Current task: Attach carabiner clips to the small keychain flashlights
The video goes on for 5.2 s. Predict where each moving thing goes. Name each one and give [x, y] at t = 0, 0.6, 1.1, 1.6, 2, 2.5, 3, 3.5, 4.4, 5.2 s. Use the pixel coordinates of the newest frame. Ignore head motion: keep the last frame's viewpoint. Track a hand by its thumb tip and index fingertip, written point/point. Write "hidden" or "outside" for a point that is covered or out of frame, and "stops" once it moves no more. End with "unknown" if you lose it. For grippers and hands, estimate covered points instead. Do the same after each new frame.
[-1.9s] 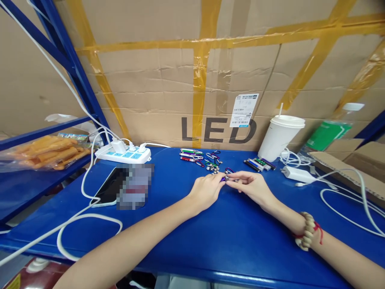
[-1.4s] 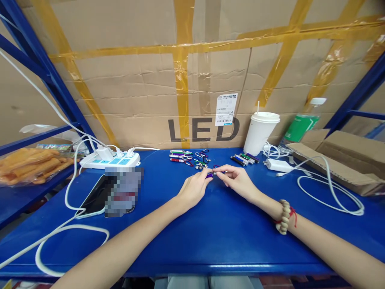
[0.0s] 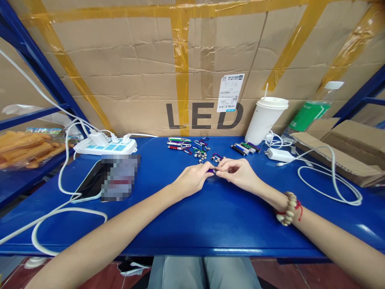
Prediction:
purple keychain flashlight: [211, 170] [210, 169] [210, 167] [207, 164] [209, 164] [210, 167] [212, 173] [211, 171] [204, 163] [195, 162]
left hand: [212, 173]/[213, 171] [212, 172]/[210, 170] [212, 170]/[215, 164] [208, 167]/[210, 161] [208, 167]/[210, 164] [211, 170]/[211, 168] [212, 175]/[208, 175] [212, 174]/[209, 174] [208, 166]/[207, 161] [200, 160]/[199, 158]
right hand: [216, 174]/[218, 175] [214, 172]/[217, 173] [214, 168]/[219, 172] [214, 168]/[212, 163] [213, 168]/[214, 167] [214, 169]/[216, 169] [214, 175]/[218, 177] [214, 171]/[220, 176] [228, 154]/[228, 156] [213, 174]/[209, 161]

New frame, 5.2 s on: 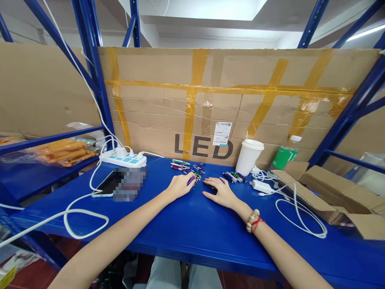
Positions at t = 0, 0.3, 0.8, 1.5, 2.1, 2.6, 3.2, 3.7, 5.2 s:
purple keychain flashlight: [191, 181] [190, 180] [190, 180] [191, 183] [195, 187] [197, 184] [199, 185] [200, 190] [194, 181]
left hand: [195, 180]/[194, 178] [193, 180]/[193, 178] [193, 180]/[193, 179] [196, 183]/[196, 181] [200, 187]/[200, 185] [200, 184]/[200, 182] [201, 187]/[201, 187] [202, 192]/[200, 191] [199, 181]/[197, 179]
right hand: [204, 193]/[203, 183] [204, 192]/[202, 187] [204, 192]/[204, 192] [206, 187]/[204, 188] [205, 189]/[203, 188] [205, 191]/[202, 188] [204, 187]/[203, 187] [203, 191]/[205, 193] [211, 180]/[208, 178]

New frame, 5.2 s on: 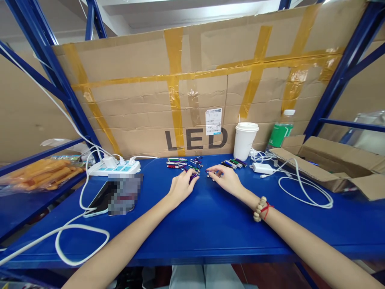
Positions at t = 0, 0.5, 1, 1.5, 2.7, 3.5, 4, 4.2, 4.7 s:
purple carabiner clip with cap: hidden hidden hidden [203, 180] [203, 182] [204, 171] [203, 173] [201, 171] [195, 168]
left hand: [197, 177]/[195, 175] [197, 178]/[193, 174] [199, 178]/[193, 183] [197, 174]/[192, 176] [200, 178]/[195, 180] [203, 181]/[202, 180] [202, 180]/[200, 180] [200, 178]/[200, 177] [191, 171]/[194, 166]
right hand: [210, 173]/[207, 171] [210, 180]/[210, 174] [211, 179]/[210, 180] [204, 180]/[204, 181] [203, 184]/[205, 186] [207, 175]/[202, 171] [205, 176]/[200, 173] [204, 177]/[200, 172] [204, 179]/[199, 165]

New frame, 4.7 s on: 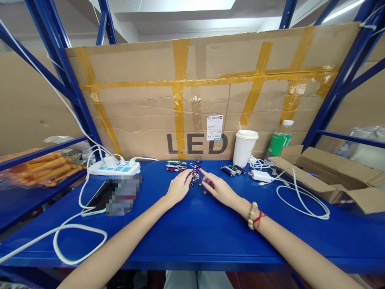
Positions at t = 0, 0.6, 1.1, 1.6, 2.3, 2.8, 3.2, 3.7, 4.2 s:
purple keychain flashlight: [189, 176] [174, 173] hidden hidden [171, 170] stops
purple carabiner clip with cap: [195, 173] [181, 176] [179, 176] hidden hidden hidden hidden hidden hidden
left hand: [191, 175]/[193, 171] [176, 175]/[177, 172] [173, 175]/[175, 170] [177, 175]/[179, 174] [179, 175]/[183, 176] [185, 179]/[185, 180] [186, 179]/[185, 180] [196, 187]/[193, 186] [194, 185]/[197, 185]
right hand: [203, 183]/[199, 169] [203, 184]/[198, 172] [203, 186]/[198, 174] [202, 186]/[198, 176] [203, 188]/[197, 182] [205, 191]/[197, 185] [203, 190]/[197, 185] [203, 186]/[198, 183] [203, 190]/[203, 192]

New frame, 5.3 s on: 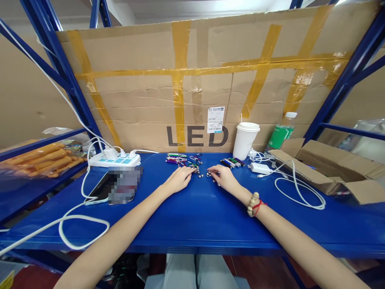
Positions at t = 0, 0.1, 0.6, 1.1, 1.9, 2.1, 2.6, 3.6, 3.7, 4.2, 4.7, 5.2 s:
black keychain flashlight: hidden hidden hidden [224, 163] [223, 164] [221, 165] [219, 166] [195, 172] [194, 172] [193, 172] [193, 177] [194, 177]
left hand: [191, 175]/[196, 171] [191, 175]/[196, 171] [190, 176]/[196, 170] [191, 177]/[198, 171] [192, 178]/[197, 171] [192, 177]/[198, 172] [192, 177]/[197, 171] [194, 173]/[196, 170] [195, 174]/[195, 172] [196, 173]/[193, 175] [199, 178]/[198, 177] [200, 179]/[199, 179]
right hand: [212, 173]/[208, 171] [214, 170]/[208, 168] [220, 171]/[224, 164] [227, 169]/[226, 164] [229, 167]/[229, 167] [224, 165]/[225, 163] [224, 168]/[220, 168] [201, 180]/[197, 177] [202, 181]/[198, 178] [202, 182]/[201, 180] [201, 174]/[200, 173] [201, 177]/[200, 178]

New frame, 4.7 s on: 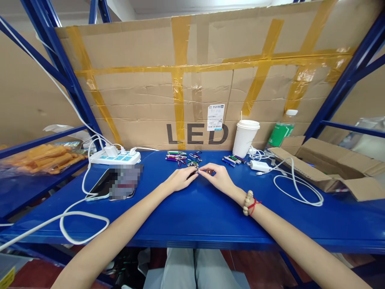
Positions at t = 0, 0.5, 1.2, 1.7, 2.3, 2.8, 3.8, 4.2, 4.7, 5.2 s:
right hand: [200, 172]/[199, 171] [200, 175]/[200, 175] [203, 176]/[201, 173] [202, 177]/[203, 177] [205, 169]/[202, 166] [202, 173]/[200, 172] [208, 173]/[207, 172] [208, 174]/[210, 171] [209, 175]/[210, 171] [202, 169]/[201, 164]

